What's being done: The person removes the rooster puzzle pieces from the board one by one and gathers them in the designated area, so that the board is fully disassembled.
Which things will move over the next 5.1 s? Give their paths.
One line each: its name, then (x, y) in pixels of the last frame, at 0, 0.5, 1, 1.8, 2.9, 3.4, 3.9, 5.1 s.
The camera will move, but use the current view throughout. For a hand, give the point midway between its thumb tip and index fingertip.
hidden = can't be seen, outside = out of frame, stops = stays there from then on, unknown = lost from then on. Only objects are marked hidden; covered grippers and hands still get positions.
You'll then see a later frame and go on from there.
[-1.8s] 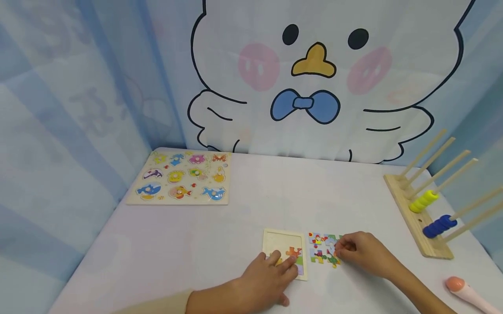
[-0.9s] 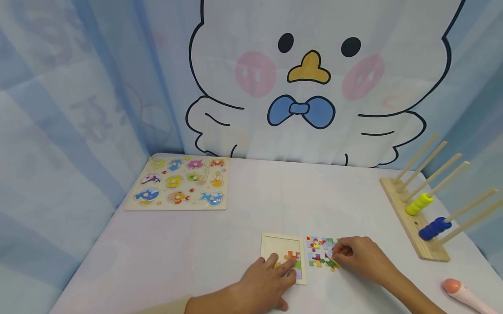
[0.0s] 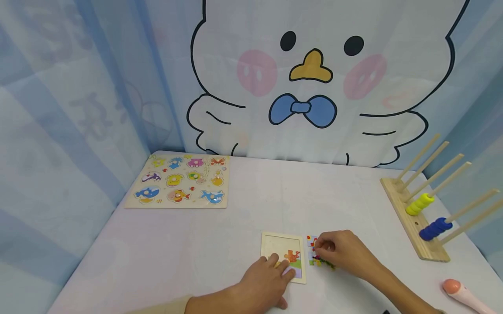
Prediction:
orange rooster-tail puzzle piece: (292, 256) (293, 256) (293, 256) (294, 256) (294, 255) (320, 247) (346, 260) (346, 261)
right hand: (317, 249) (299, 255) (300, 253) (302, 254) (303, 250) (328, 245) (354, 256) (352, 257)

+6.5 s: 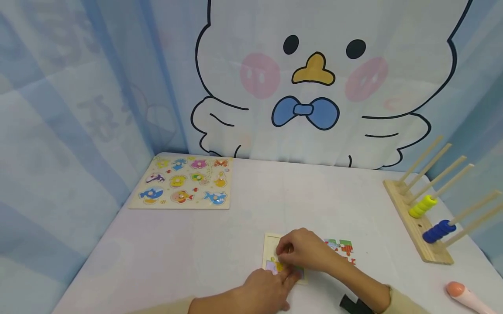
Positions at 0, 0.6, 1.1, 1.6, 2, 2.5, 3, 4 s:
purple and pink corner puzzle piece: (271, 267) (271, 266) (271, 266) (271, 265) (271, 265) (276, 261) (318, 268) (318, 278)
right hand: (281, 257) (277, 266) (276, 264) (277, 264) (277, 263) (284, 256) (324, 262) (324, 274)

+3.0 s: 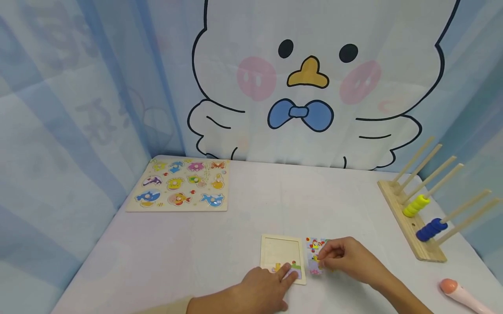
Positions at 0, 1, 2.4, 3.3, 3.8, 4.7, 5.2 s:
purple and pink corner puzzle piece: (314, 267) (315, 278) stops
right hand: (321, 261) (321, 274) (320, 271) (286, 264) stops

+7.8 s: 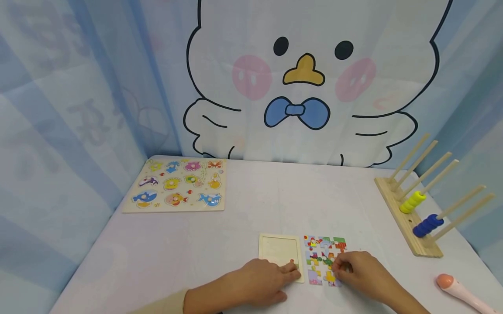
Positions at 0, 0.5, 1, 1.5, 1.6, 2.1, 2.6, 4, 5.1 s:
purple and green corner puzzle piece: (295, 266) (295, 266) (295, 266) (295, 266) (295, 266) (295, 267) (294, 269) (347, 276) (350, 279)
left hand: (295, 285) (295, 284) (293, 283) (293, 283) (291, 282) (292, 283) (285, 283) stops
right hand: (335, 272) (336, 274) (331, 269) (300, 261) (301, 259) (296, 266) (297, 267) (353, 268) (354, 273)

